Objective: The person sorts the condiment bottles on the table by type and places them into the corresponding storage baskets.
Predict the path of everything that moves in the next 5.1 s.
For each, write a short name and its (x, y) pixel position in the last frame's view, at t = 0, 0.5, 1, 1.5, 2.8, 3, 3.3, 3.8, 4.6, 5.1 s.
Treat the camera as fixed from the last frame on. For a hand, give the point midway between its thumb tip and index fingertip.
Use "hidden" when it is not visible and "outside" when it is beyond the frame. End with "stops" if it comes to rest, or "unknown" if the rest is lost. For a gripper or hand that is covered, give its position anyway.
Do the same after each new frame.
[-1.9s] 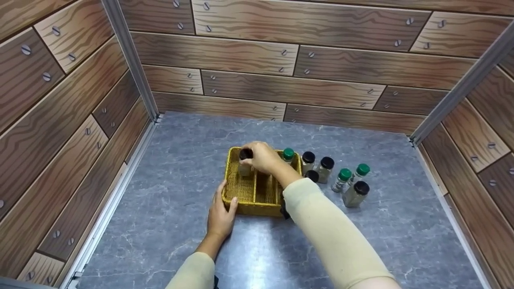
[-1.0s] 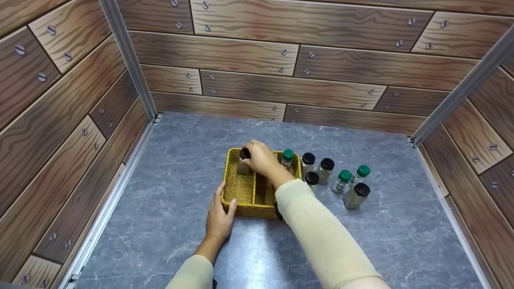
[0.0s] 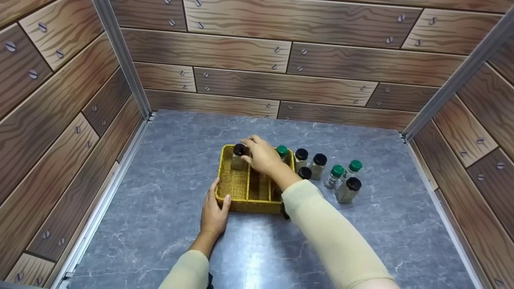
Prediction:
black-capped jar of dark spice: (349, 190) (349, 190) (349, 190) hidden (348, 191) (348, 191) (348, 192) (348, 194) (343, 198) (336, 194)
right hand: (249, 152) (268, 154) (298, 159) (331, 169) (353, 186) (352, 187) (353, 187) (354, 190) (351, 191) (344, 185)

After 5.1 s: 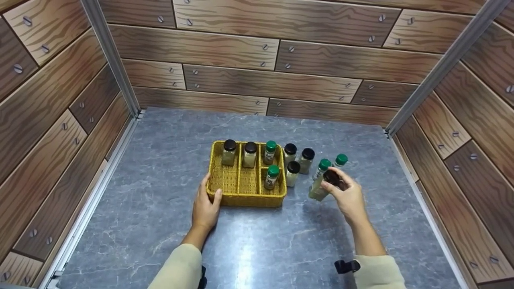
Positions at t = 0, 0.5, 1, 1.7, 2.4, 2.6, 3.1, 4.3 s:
black-capped jar of dark spice: (323, 185) (305, 177) (278, 171) (244, 165) (230, 165) stops
right hand: (331, 177) (312, 170) (285, 166) (249, 160) (236, 162) stops

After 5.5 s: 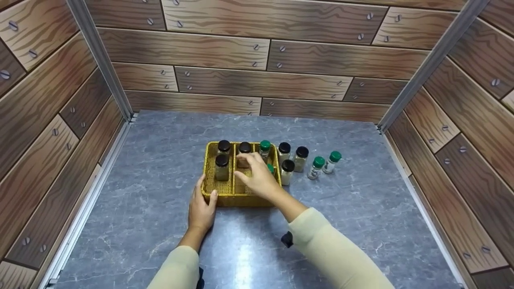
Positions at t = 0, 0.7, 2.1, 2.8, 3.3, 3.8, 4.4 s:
black-capped jar of white powder: (287, 172) hidden (286, 172) (288, 173) (293, 173) (297, 161) (275, 149)
right hand: (245, 167) (279, 165) (292, 168) (294, 168) (299, 167) (305, 154) (282, 144)

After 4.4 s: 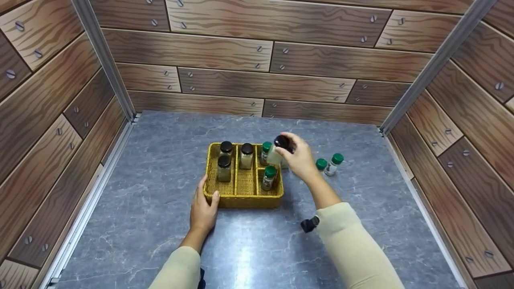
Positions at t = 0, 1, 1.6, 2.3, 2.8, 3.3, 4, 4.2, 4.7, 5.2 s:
black-capped jar of white powder: (277, 151) (247, 167) stops
right hand: (285, 145) (252, 162) (252, 166) (252, 167) (255, 165) (274, 159) (307, 156) (318, 156) (322, 164) (323, 166)

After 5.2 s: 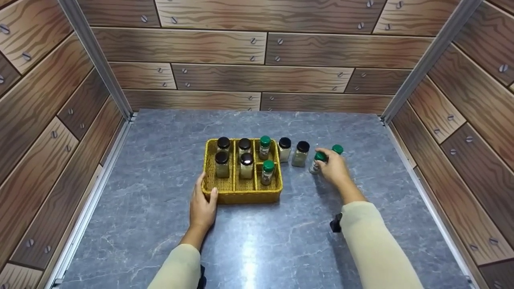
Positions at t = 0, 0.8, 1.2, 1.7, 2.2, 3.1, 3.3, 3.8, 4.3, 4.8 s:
green-capped spice bottle: (316, 162) (317, 163) (317, 162) (319, 164) (324, 162) (310, 160) (306, 159) (296, 156) (284, 151) (272, 147)
right hand: (322, 158) (322, 158) (323, 158) (325, 159) (332, 156) (316, 156) (312, 155) (302, 152) (290, 147) (278, 143)

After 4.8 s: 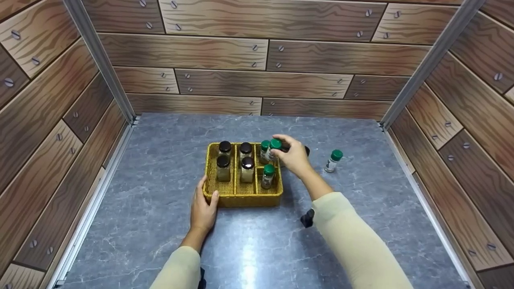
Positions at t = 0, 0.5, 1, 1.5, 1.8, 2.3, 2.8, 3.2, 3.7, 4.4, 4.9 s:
right hand: (279, 148) (278, 153) (273, 157) (272, 158) (272, 159) (273, 158) (281, 158) (293, 157) (315, 156) (339, 154) (339, 155)

